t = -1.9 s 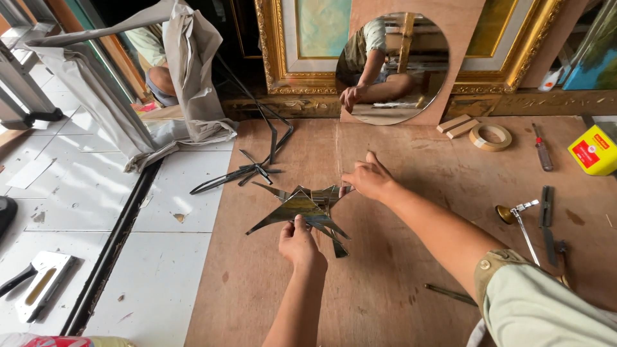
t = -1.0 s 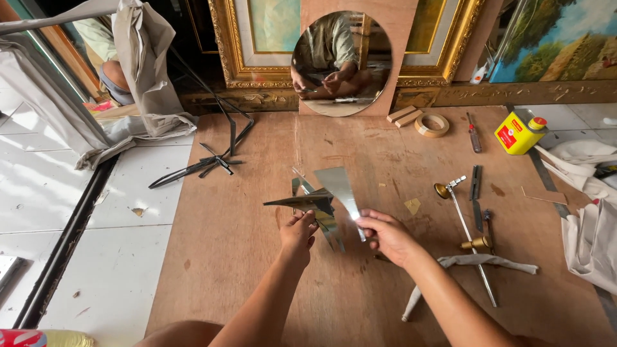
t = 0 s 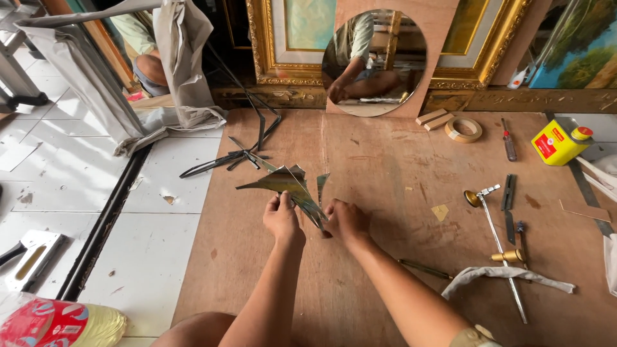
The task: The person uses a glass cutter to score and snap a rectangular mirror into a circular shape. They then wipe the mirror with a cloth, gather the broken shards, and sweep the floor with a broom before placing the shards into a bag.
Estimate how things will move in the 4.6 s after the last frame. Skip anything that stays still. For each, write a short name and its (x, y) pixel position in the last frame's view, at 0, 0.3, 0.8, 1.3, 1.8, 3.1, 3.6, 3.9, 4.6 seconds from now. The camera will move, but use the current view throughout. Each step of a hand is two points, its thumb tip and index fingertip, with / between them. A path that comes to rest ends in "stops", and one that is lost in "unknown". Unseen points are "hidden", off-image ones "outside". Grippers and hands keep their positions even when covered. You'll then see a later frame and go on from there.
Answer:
bunch of mirror shards: (289, 185) (293, 192) (308, 198) (318, 188) (292, 154) (226, 148) stops
narrow curved mirror shard: (321, 191) (322, 194) (340, 189) (332, 207) hidden hidden hidden hidden hidden
left hand: (289, 191)/(285, 195) (296, 198)/(291, 202) (307, 205)/(305, 207) (318, 198)/(317, 201) (270, 155)/(261, 170) (192, 175)/(199, 175) (147, 170)/(173, 177) (242, 158)/(236, 165) (370, 284)/(368, 220)
right hand: (324, 222)/(328, 215) (333, 226)/(335, 220) (345, 204)/(347, 203) (326, 202)/(339, 196) (296, 170)/(300, 168) (232, 145)/(243, 155) (210, 201)/(220, 190) (253, 218)/(264, 195) (562, 243)/(561, 222)

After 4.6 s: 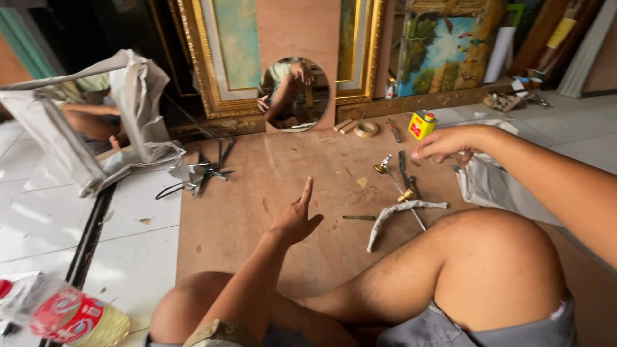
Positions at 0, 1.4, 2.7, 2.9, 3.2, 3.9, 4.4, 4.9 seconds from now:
twisted white cloth: (397, 208) (314, 177) (320, 193) (319, 199) (324, 221) stops
pen-style glass cutter: (359, 218) (372, 189) (402, 196) stops
pink broom with wooden handle: hidden hidden hidden hidden hidden outside outside (160, 254)
left hand: (320, 219)/(308, 177) (306, 171)/(311, 189) (314, 194)/(313, 199) (309, 195)/(307, 205) (292, 199)/(283, 199) outside unknown
right hand: (413, 157)/(415, 151) (371, 207)/(371, 203) (329, 204)/(324, 206) (328, 197)/(331, 209) (312, 208)/(309, 206) unknown

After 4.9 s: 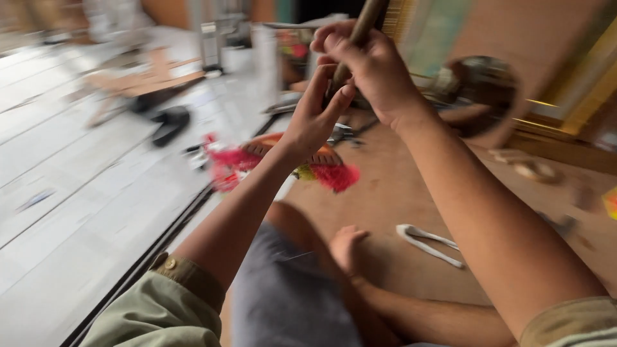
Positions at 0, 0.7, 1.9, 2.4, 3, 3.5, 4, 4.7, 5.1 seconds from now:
pink broom with wooden handle: (301, 159) (498, 184) (363, 160) (333, 163) (436, 184) (341, 163) (429, 152) (414, 152) (351, 162)
left hand: (352, 87)/(348, 80) (410, 256)/(424, 233) (386, 238)/(382, 229) (309, 159)/(299, 157) (307, 172)/(305, 165) (319, 146)/(312, 139) (394, 181)/(394, 164) (377, 184)/(382, 154) (376, 171)/(374, 152)
right hand: (329, 36)/(318, 41) (495, 112)/(495, 132) (389, 87)/(384, 99) (351, 97)/(347, 112) (462, 124)/(454, 141) (418, 107)/(400, 122) (494, 95)/(486, 110) (488, 81)/(472, 99) (382, 98)/(382, 120)

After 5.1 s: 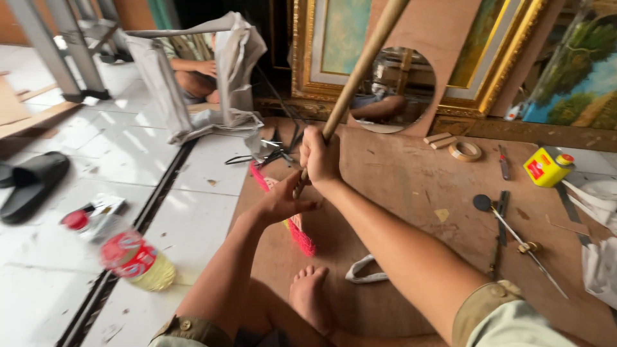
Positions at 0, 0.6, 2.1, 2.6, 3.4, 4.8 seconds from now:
pink broom with wooden handle: (284, 210) (129, 326) hidden hidden hidden hidden
left hand: (317, 207)/(309, 182) (80, 226)/(64, 213) unknown
right hand: (303, 126)/(309, 153) outside unknown

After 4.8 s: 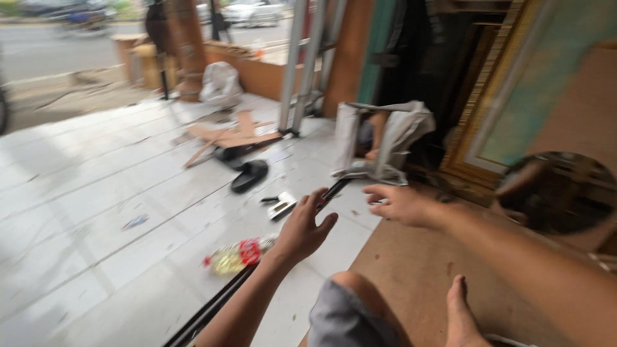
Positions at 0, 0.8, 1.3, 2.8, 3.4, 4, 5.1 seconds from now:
white paper mirror wrapping: (400, 140) (400, 140) (400, 140) (399, 122) (400, 125) (401, 124) (397, 123)
left hand: (336, 216)/(328, 189) (390, 187)/(390, 195) (369, 179)/(367, 176) (346, 117)/(356, 111) (331, 124)/(333, 112) (339, 116)/(340, 107) (337, 115)/(340, 106)
right hand: (371, 209)/(361, 191) (441, 205)/(435, 199) (425, 149)/(424, 154) (403, 114)/(400, 112) (405, 115)/(399, 110) (409, 116)/(399, 111) (403, 113)/(399, 112)

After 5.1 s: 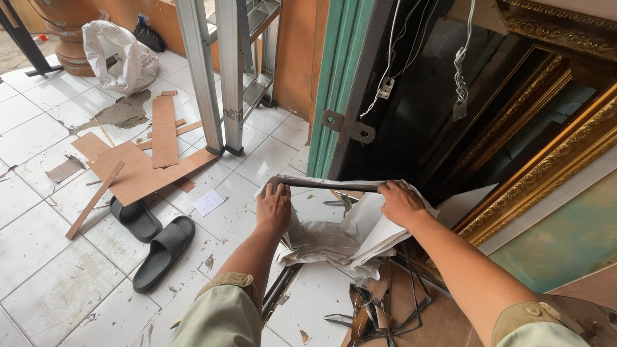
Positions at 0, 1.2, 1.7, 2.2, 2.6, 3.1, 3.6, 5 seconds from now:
rectangular mirror sheet: (328, 210) (326, 208) (351, 208) (445, 310) outside outside outside outside
white paper mirror wrapping: (374, 231) (404, 254) stops
left hand: (281, 213)/(287, 189) (256, 215)/(247, 195) (239, 258)/(220, 245) outside outside outside outside outside
right hand: (386, 203)/(380, 193) (356, 188)/(353, 189) (394, 180)/(389, 177) (587, 341)/(569, 320) outside outside outside outside

